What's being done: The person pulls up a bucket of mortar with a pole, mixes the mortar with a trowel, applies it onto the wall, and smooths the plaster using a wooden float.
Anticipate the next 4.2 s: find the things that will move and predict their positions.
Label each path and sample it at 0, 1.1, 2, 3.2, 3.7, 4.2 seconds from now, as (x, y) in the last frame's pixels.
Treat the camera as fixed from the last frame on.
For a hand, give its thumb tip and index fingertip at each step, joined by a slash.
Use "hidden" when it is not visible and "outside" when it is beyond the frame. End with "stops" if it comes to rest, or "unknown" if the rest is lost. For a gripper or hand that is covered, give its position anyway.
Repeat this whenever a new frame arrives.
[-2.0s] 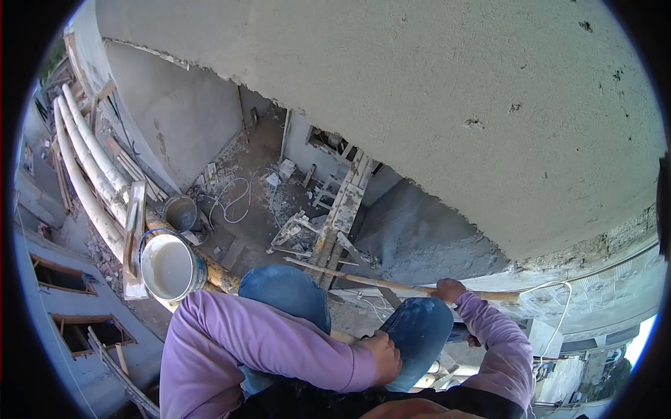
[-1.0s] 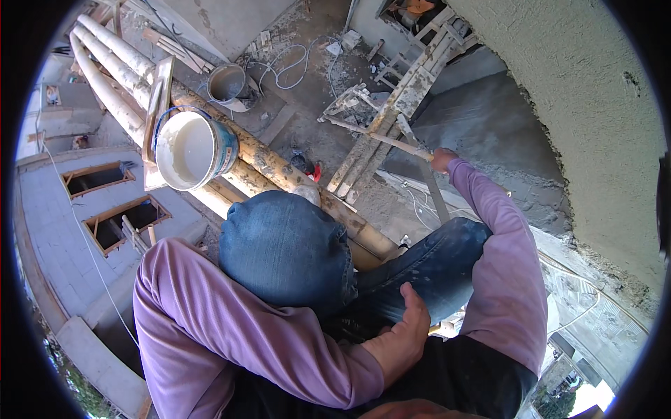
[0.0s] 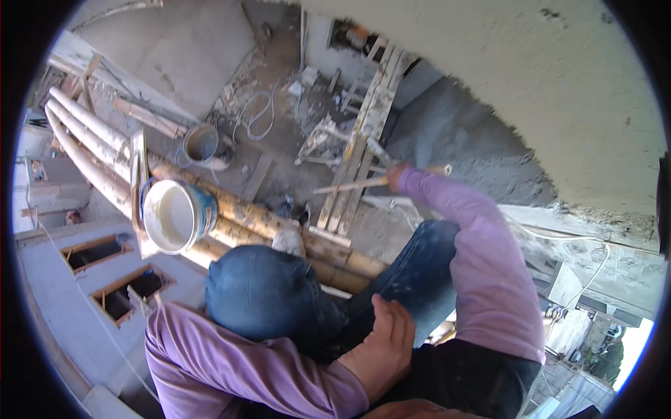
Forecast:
long bamboo pole: (384, 180) (414, 154) (374, 184) (363, 163) (354, 151) (368, 165)
grey mortar bucket: hidden hidden hidden (252, 185) (252, 185) (222, 181)
left hand: (394, 342)/(394, 312) (415, 265)/(425, 242) (404, 295)/(409, 279) (223, 183)/(230, 163) (342, 175)/(338, 167) (360, 172)/(359, 167)
right hand: (393, 182)/(393, 177) (418, 191)/(411, 185) (377, 193)/(372, 189) (379, 162)/(379, 158) (426, 115)/(412, 85) (459, 291)/(466, 279)

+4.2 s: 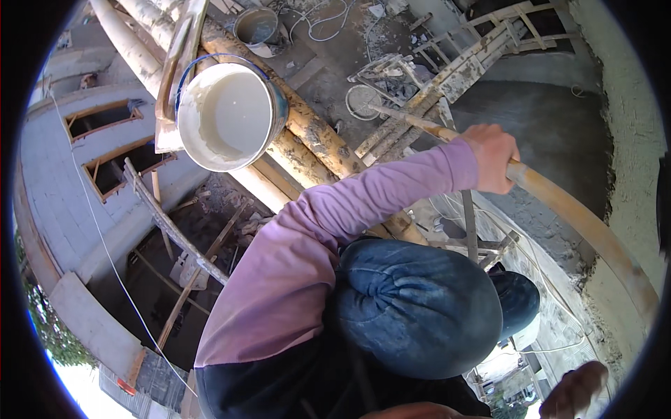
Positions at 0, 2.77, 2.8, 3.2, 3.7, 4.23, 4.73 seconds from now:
long bamboo pole: (514, 171) (546, 317) (544, 317) (530, 299) (559, 326) (562, 290) (511, 275)
grey mortar bucket: (364, 102) (365, 178) (353, 180) (305, 144) (294, 127) (289, 121) (305, 131)
left hand: (503, 171)/(502, 163) (319, 169)/(324, 197) (296, 180)/(305, 205) (235, 184)/(246, 190) (212, 169)/(223, 174) (202, 159)/(213, 158) (258, 103)/(263, 106)
right hand: (548, 349)/(558, 344) (536, 288)/(526, 295) (532, 285)/(523, 292) (504, 241)/(497, 250) (545, 320)/(541, 317) (551, 267)/(543, 266) (508, 252)/(505, 252)

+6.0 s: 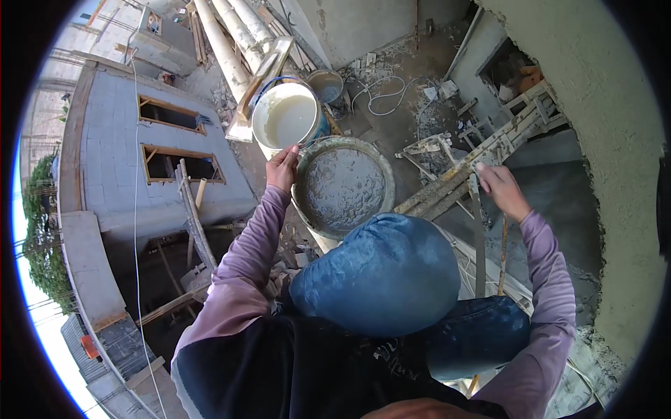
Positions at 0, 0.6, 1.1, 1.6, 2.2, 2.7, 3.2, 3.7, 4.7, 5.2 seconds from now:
left hand: (295, 145)/(300, 144) (276, 178)/(282, 174) (315, 104)/(318, 106) (291, 104)/(305, 104) (313, 119)/(310, 122) (304, 119)/(307, 124) (314, 150)/(320, 150) (298, 117)/(298, 121) (298, 178)/(298, 172) (300, 158)/(301, 153)
right hand: (481, 161)/(492, 185) (292, 131)/(294, 132) (324, 128)/(324, 122) (289, 103)/(292, 110) (294, 117)/(304, 119) (295, 119)/(299, 126) (320, 161)/(314, 163) (354, 194)/(351, 186) (527, 279)/(528, 269) (436, 360)/(435, 359)

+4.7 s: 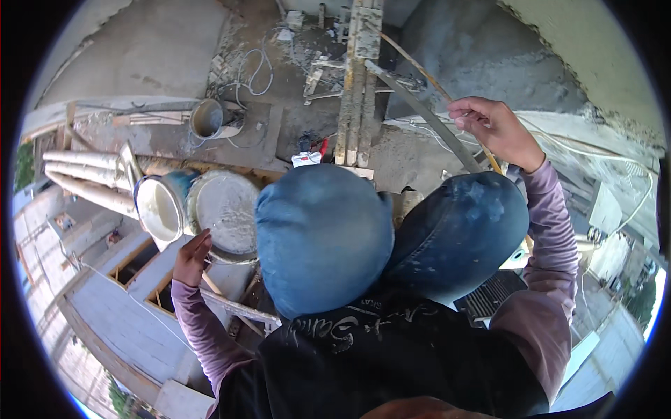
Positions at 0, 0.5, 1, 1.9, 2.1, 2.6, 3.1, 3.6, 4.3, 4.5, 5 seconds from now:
wooden-handled trowel: hidden (491, 262) (433, 240) (214, 157) (215, 176) (221, 163) (240, 191) (236, 194) (252, 185) (234, 182) (238, 189)
left hand: (205, 237)/(205, 229) (207, 212)/(206, 206) (185, 216)/(190, 207) (194, 210)/(201, 203) (200, 209)/(207, 200) (207, 224)/(214, 213) (207, 225)/(215, 215) (206, 216)/(211, 207) (202, 213)/(207, 204) stops
right hand: (464, 123)/(458, 111) (470, 246)/(470, 244) (480, 264)/(480, 264) (250, 135)/(238, 132) (232, 172)/(223, 169) (254, 167)/(244, 153) (271, 185)/(260, 169) (265, 189)/(254, 176) (275, 191)/(272, 175) (271, 177)/(260, 164) (267, 188)/(258, 173)

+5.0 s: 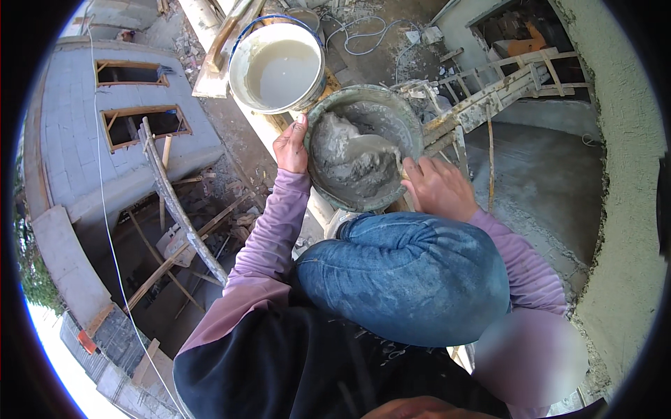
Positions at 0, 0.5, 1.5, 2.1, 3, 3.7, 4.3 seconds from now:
grey mortar bucket: (363, 148) (363, 148) (363, 148) (363, 148) (346, 134) (366, 157) (356, 153)
wooden-handled trowel: (380, 149) (389, 186) (388, 161) (391, 139) (395, 109) (473, 163) (492, 284)
left hand: (303, 114)/(311, 110) (311, 113)/(318, 109) (302, 120)/(310, 116) (305, 120)/(316, 116) (270, 111)/(275, 117) (292, 143)/(298, 150) (316, 150)/(326, 156)
right hand: (410, 180)/(416, 162) (396, 195)/(404, 189) (404, 184)/(412, 166) (386, 146)/(390, 140) (441, 134)/(435, 117) (490, 214)/(489, 192) (517, 313)/(521, 301)

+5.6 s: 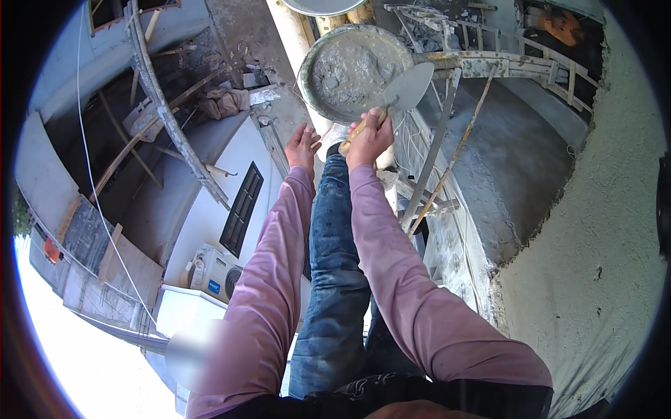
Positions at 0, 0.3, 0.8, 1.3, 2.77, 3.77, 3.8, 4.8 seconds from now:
wooden-handled trowel: (403, 92) (381, 60) (386, 81) (381, 75) (375, 101) (380, 76) (375, 81) (380, 90)
left hand: (310, 122)/(307, 118) (307, 129)/(304, 123) (300, 235)/(298, 229) (314, 258)/(315, 251) stops
right hand: (381, 109)/(375, 111) (380, 105)/(392, 92) (383, 105)/(392, 92) (399, 93)/(402, 76) (376, 122)/(382, 118) (399, 88)/(405, 77) (394, 99)/(401, 89) (392, 122)/(400, 118)

